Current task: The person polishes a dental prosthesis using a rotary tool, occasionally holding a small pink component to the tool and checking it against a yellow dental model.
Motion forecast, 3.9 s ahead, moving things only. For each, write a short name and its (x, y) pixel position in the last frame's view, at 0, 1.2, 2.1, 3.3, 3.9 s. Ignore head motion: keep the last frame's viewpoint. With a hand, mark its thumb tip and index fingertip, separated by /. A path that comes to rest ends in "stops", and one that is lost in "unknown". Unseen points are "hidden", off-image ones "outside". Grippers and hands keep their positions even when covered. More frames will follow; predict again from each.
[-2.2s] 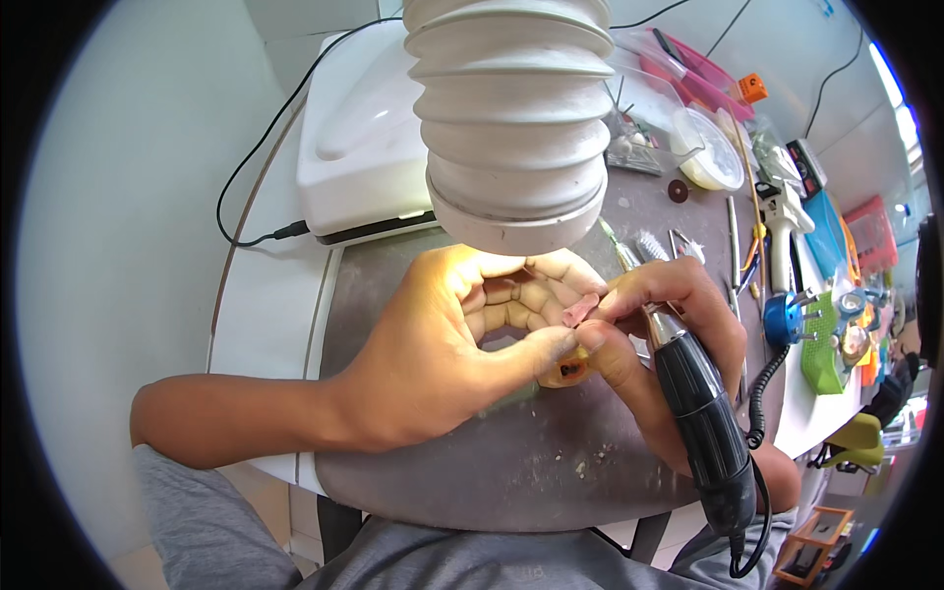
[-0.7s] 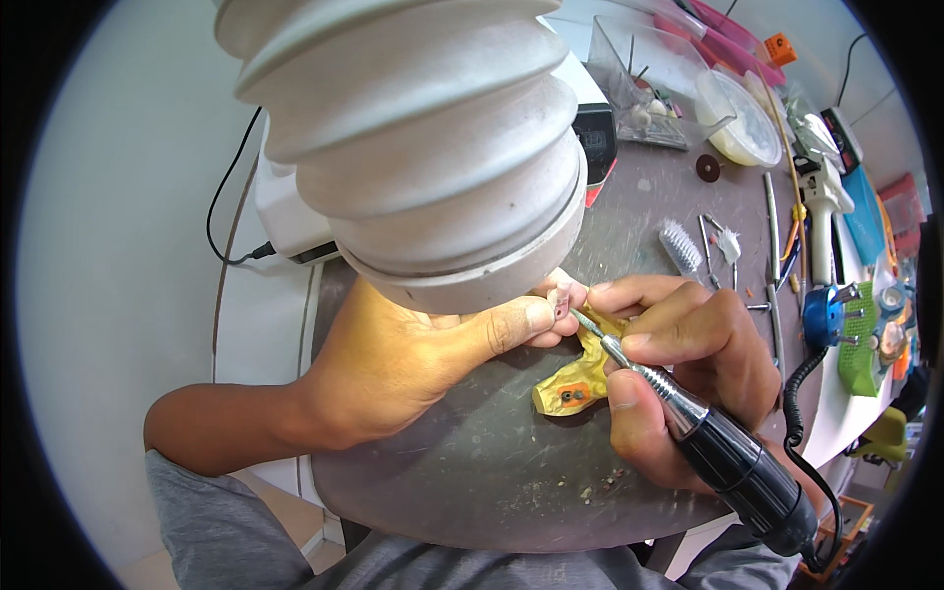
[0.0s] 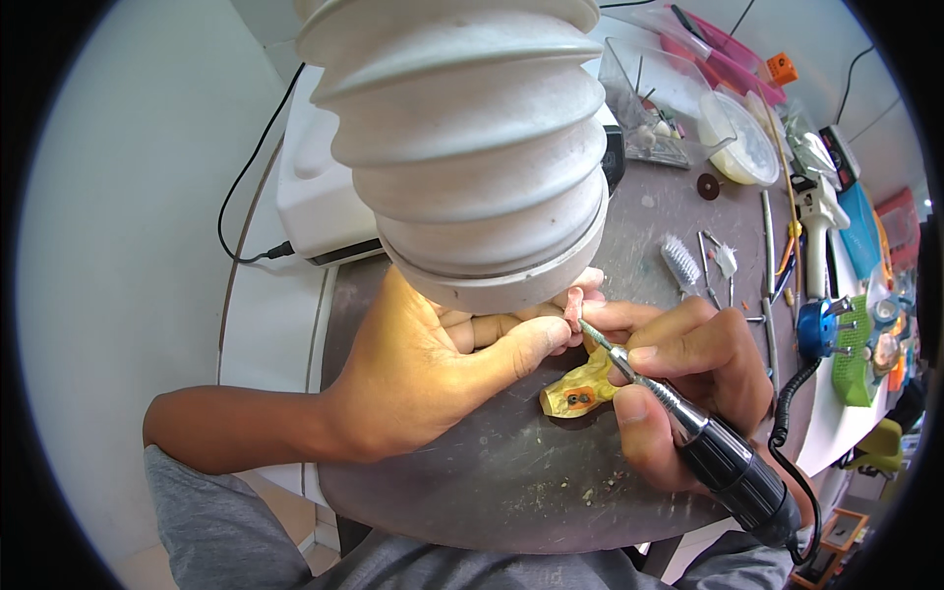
black rotary handpiece: (715, 450) (695, 455) (692, 456) (689, 459) (698, 455)
small pink dental prosthesis: (574, 310) (551, 311) (549, 313) (551, 319) (553, 319)
left hand: (559, 329)/(575, 268) (547, 332)/(539, 300) (546, 334)/(535, 304) stops
right hand: (623, 401)/(647, 360) (600, 384)/(628, 348) (603, 392)/(632, 350) stops

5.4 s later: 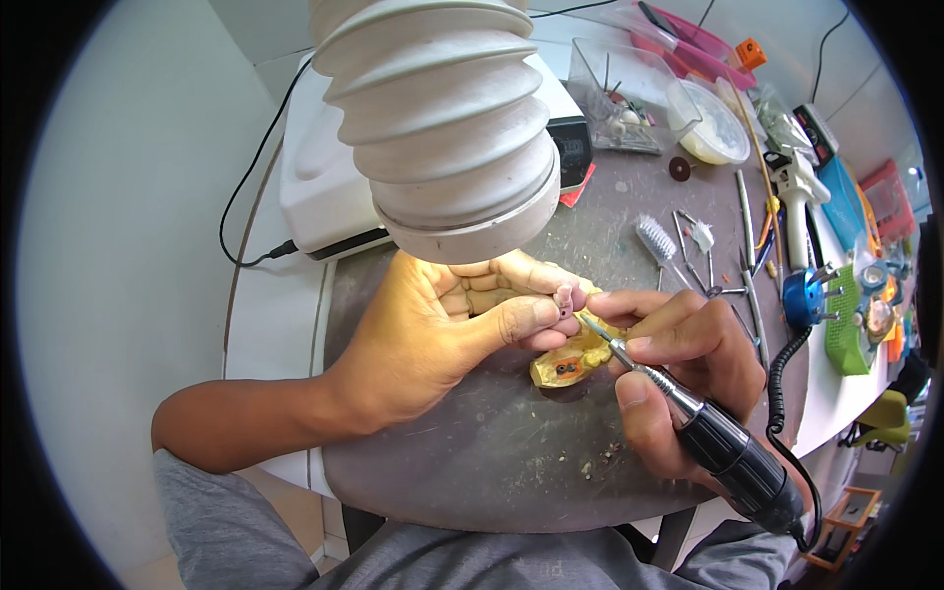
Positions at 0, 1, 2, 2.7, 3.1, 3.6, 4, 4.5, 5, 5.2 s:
black rotary handpiece: (715, 438) (699, 435) (696, 438) (696, 437) (697, 436) (697, 439) (696, 439) (697, 443) (869, 361) (814, 321)
left hand: (548, 307)/(555, 289) (553, 313)/(557, 291) (555, 317)/(557, 298) (558, 316)/(559, 297) (558, 320)/(559, 301) (556, 316)/(556, 298) (558, 317)/(558, 300) (559, 318)/(561, 299) (546, 316)/(556, 298) (556, 331)/(559, 314)
right hand: (612, 386)/(637, 349) (601, 374)/(619, 340) (603, 378)/(617, 347) (604, 383)/(619, 349) (604, 382)/(618, 352) (608, 384)/(622, 354) (606, 384)/(619, 351) (612, 389)/(628, 355) (825, 341)/(805, 364) (788, 357)/(799, 347)

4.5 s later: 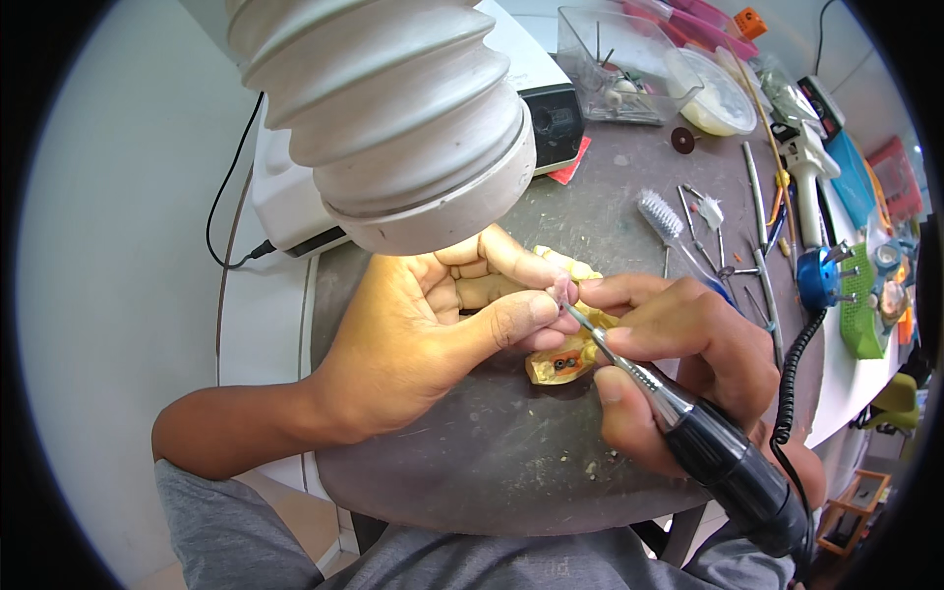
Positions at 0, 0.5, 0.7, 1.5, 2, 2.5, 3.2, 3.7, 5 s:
black rotary handpiece: (708, 440) (892, 350) (833, 305) (782, 268) stops
small pink dental prosthesis: (563, 294) (544, 284) (542, 295) (573, 323) (567, 350) (571, 352) (567, 358) (582, 356) (578, 356)
yellow dental model: (574, 342) (574, 342) (574, 342) (574, 342) (568, 305) (586, 303) (582, 297) (595, 307) (597, 300)
small metal screwdriver: hidden (671, 333) (671, 333) (671, 333) (671, 333) (671, 333) (671, 333) (674, 335) (629, 358)
left hand: (551, 299)/(553, 278) (536, 297)/(548, 277) (546, 313)/(549, 294) (546, 339)/(553, 315) (526, 301)/(540, 260) (549, 372)/(563, 319) (548, 370)/(568, 321) (536, 370)/(557, 340) (551, 369)/(574, 345)
right hand: (613, 378)/(629, 340) (845, 324)/(823, 350) (804, 342)/(816, 331) (618, 364)/(623, 328) (614, 358)/(598, 340) (605, 357)/(604, 344) (603, 372)/(603, 344) (691, 351)/(707, 324) (609, 403)/(668, 355)

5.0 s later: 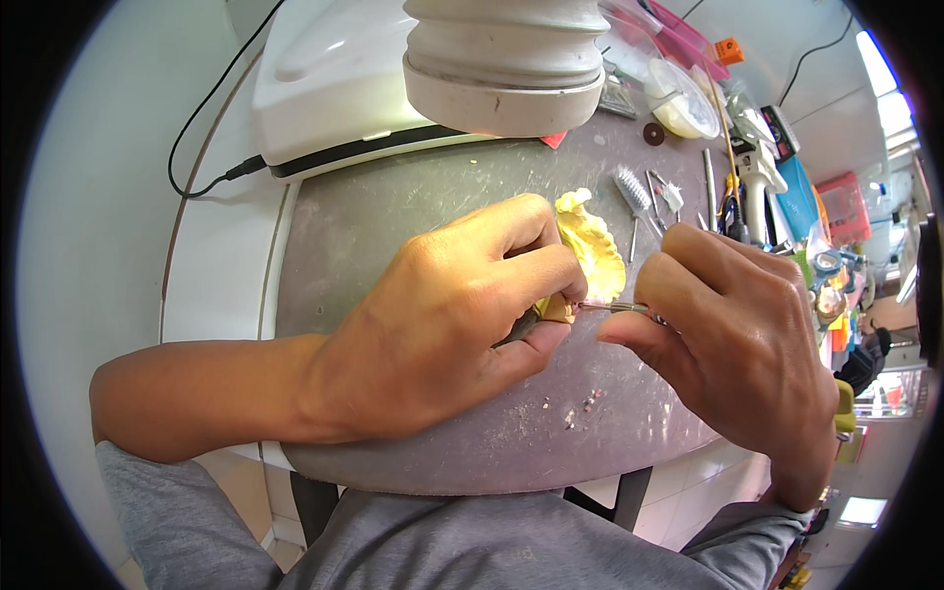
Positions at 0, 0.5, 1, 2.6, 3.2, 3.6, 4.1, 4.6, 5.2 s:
small pink dental prosthesis: (572, 308) (573, 306) (572, 304) (572, 305) (576, 286) (576, 290) (581, 285) (572, 275) (559, 261)
yellow dental model: (590, 258) (582, 254) (587, 255) (586, 256) (577, 250) (579, 251) (581, 256) (598, 280) (578, 261)
small metal screwdriver: (627, 307) (609, 302) (633, 296) (626, 309) (635, 276) (643, 270) (684, 269) (708, 338) (660, 328)
left hand: (542, 323)/(571, 296) (537, 327)/(570, 295) (539, 325)/(574, 290) (535, 326)/(562, 289) (536, 315)/(562, 273) (533, 317)/(566, 279) (544, 310)/(567, 254) (573, 299)/(642, 264) (544, 285)/(563, 232)
right hand: (608, 349)/(659, 306) (614, 322)/(642, 293) (633, 316)/(670, 293) (624, 334)/(661, 305) (622, 296)/(648, 264) (638, 290)/(658, 272) (688, 285)/(698, 266) (707, 347)/(719, 332) (663, 337)/(673, 324)

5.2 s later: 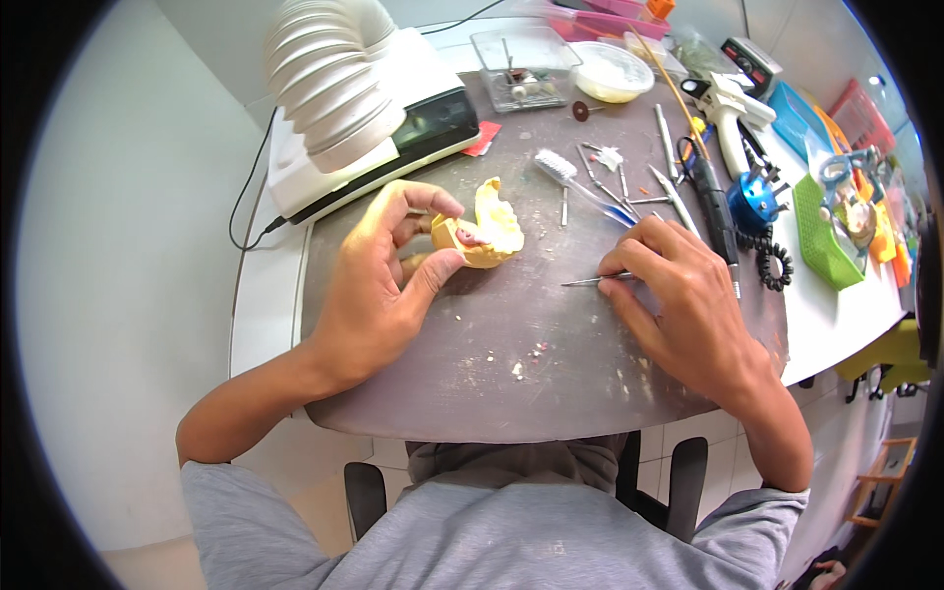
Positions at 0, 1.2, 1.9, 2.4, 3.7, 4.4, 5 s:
small pink dental prosthesis: (470, 237) (480, 270) (486, 276) (486, 274) (491, 271) (492, 276) (503, 240)
small metal screwdriver: (605, 279) (543, 265) stops
left hand: (465, 259)/(465, 215) (467, 290)/(464, 260) (470, 289)/(463, 264) (468, 290)/(459, 264) (472, 289)/(462, 262) (472, 294)/(457, 269) (477, 288)/(464, 255)
right hand: (620, 289)/(625, 274) (510, 270)/(499, 257) (521, 277)/(505, 260) (518, 276)/(508, 263) (519, 278)/(509, 260) (517, 277)/(509, 264) (523, 248)/(512, 232)

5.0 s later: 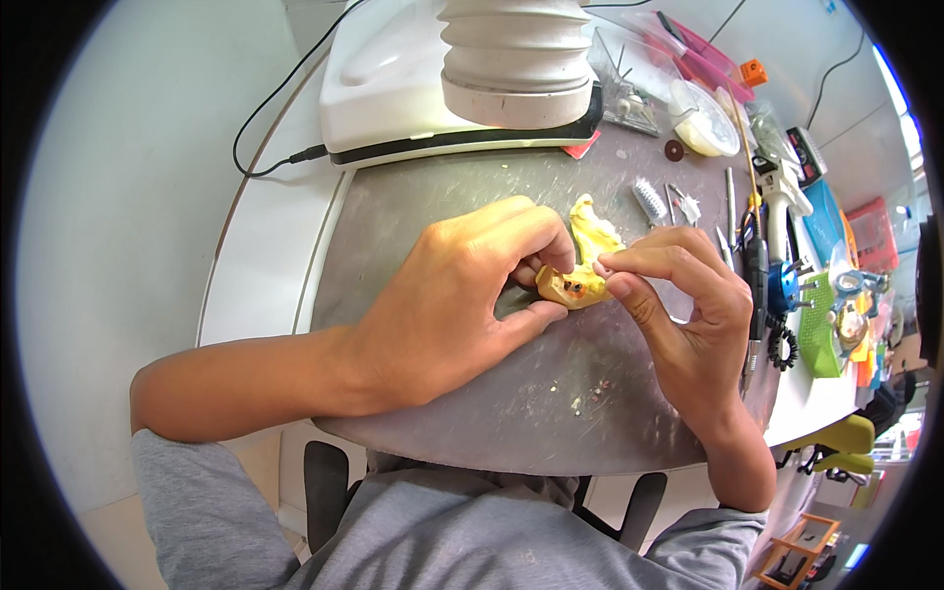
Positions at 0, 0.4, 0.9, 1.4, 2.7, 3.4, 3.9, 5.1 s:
small pink dental prosthesis: (602, 268) (597, 274) (590, 246) (615, 254) (601, 263) (601, 271) stops
left hand: (555, 309)/(556, 271) (556, 299)/(556, 282) (575, 247)/(571, 240) (593, 277)/(588, 254) (591, 273)/(594, 248) (589, 285)/(590, 259) (587, 293)/(590, 271) (578, 295)/(588, 267)
right hand: (618, 283)/(618, 266) (615, 287)/(618, 265) (619, 263)/(623, 245) (629, 264)/(616, 243) (614, 278)/(609, 265) (613, 289)/(630, 267) (618, 299)/(633, 282) (617, 297)/(633, 278)

